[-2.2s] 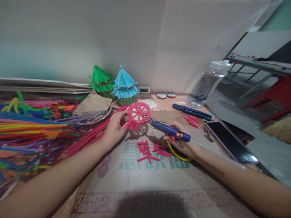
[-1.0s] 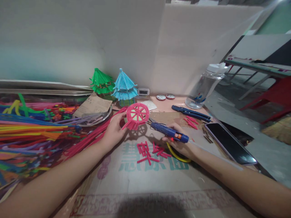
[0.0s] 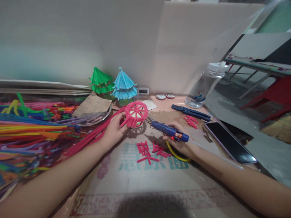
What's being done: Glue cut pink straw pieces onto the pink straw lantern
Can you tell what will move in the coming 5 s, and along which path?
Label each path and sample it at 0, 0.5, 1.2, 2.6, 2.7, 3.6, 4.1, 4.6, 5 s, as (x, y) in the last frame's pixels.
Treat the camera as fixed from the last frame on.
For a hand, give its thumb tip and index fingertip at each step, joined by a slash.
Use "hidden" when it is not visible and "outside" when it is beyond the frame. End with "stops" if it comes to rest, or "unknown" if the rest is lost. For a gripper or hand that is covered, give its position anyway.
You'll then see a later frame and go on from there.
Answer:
pink straw lantern: (135, 115) (136, 115) (137, 116) (136, 115) (136, 116) (139, 117) (139, 118) (140, 118) (143, 120)
blue hot glue gun: (169, 131) (168, 130) (169, 131) (169, 130) (176, 123) (161, 102) (160, 108) stops
short pink straw piece: hidden hidden hidden hidden hidden hidden hidden (153, 152) (159, 132)
left hand: (131, 122)/(131, 115) (131, 122)/(132, 116) (130, 124)/(130, 116) (131, 122)/(131, 114) (132, 123)/(133, 117) (133, 125)/(130, 126) (134, 126)/(131, 126) (135, 126)/(132, 125) (136, 128)/(138, 118)
right hand: (160, 137)/(163, 129) (159, 136)/(163, 130) (159, 137)/(164, 131) (161, 134)/(165, 130) (168, 125)/(168, 125) (159, 104)/(161, 101) (160, 136)/(158, 137) (155, 147)/(151, 150) (158, 134)/(157, 131)

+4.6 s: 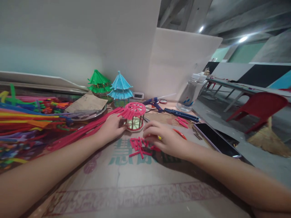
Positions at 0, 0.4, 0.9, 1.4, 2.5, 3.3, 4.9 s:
short pink straw piece: (146, 143) (152, 124) (150, 124) (150, 124) (149, 124) hidden hidden
left hand: (129, 124)/(126, 124) (130, 124)/(132, 114) (130, 124)/(131, 115) (131, 124)/(131, 114) (130, 124)/(131, 114) (130, 123)/(132, 116) (131, 125)/(126, 126)
right hand: (148, 138)/(144, 142) (152, 125)/(150, 123) (148, 127)/(151, 135) (148, 127)/(150, 135) (145, 127)/(149, 135) (148, 123)/(150, 131) (148, 124)/(155, 129)

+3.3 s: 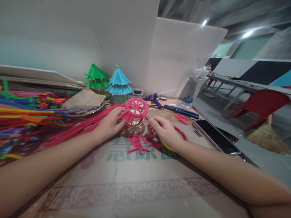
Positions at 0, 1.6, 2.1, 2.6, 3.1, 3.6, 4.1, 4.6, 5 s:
blue hot glue gun: (152, 98) (152, 98) (152, 98) (152, 98) (152, 98) (153, 97) (171, 100) (160, 120) (159, 121)
left hand: (129, 119)/(130, 113) (129, 122)/(124, 122) (129, 122)/(123, 123) unknown

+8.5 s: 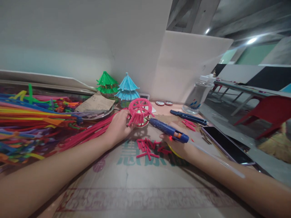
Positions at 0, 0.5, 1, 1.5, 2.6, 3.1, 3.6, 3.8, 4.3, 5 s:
blue hot glue gun: (168, 130) (168, 129) (168, 128) (169, 128) (185, 102) (156, 102) (159, 102) stops
short pink straw piece: hidden hidden hidden hidden hidden hidden hidden (156, 144) (153, 127) (152, 120)
right hand: (159, 134)/(167, 137) (158, 134)/(167, 136) (159, 134)/(166, 136) (160, 133)/(166, 136) (176, 107)/(171, 114) (155, 106)/(158, 107) (166, 116)/(164, 117) (158, 141)/(157, 143) (154, 128)/(154, 129) (152, 122)/(153, 129)

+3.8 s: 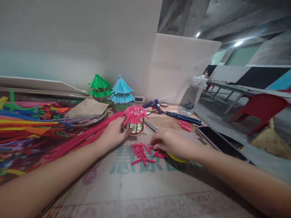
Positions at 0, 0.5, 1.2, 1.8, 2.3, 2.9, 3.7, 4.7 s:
short pink straw piece: (151, 148) (148, 131) (146, 124) (146, 125) (145, 125) hidden hidden hidden
right hand: (154, 145)/(152, 146) (149, 132)/(148, 133) (145, 126)/(148, 133) (144, 126)/(147, 136) (142, 128)/(145, 136) (149, 131)/(146, 120) (146, 133)/(144, 124) (146, 134)/(145, 122)

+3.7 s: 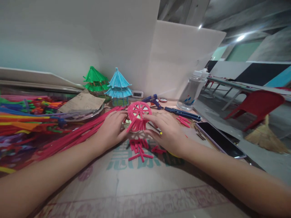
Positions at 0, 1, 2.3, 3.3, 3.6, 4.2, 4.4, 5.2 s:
right hand: (145, 129)/(142, 119) (144, 130)/(143, 116) (151, 124)/(149, 115) (160, 111)/(161, 119) (155, 121)/(153, 121) (151, 125)/(150, 127) (152, 125)/(150, 129) (151, 121)/(149, 119)

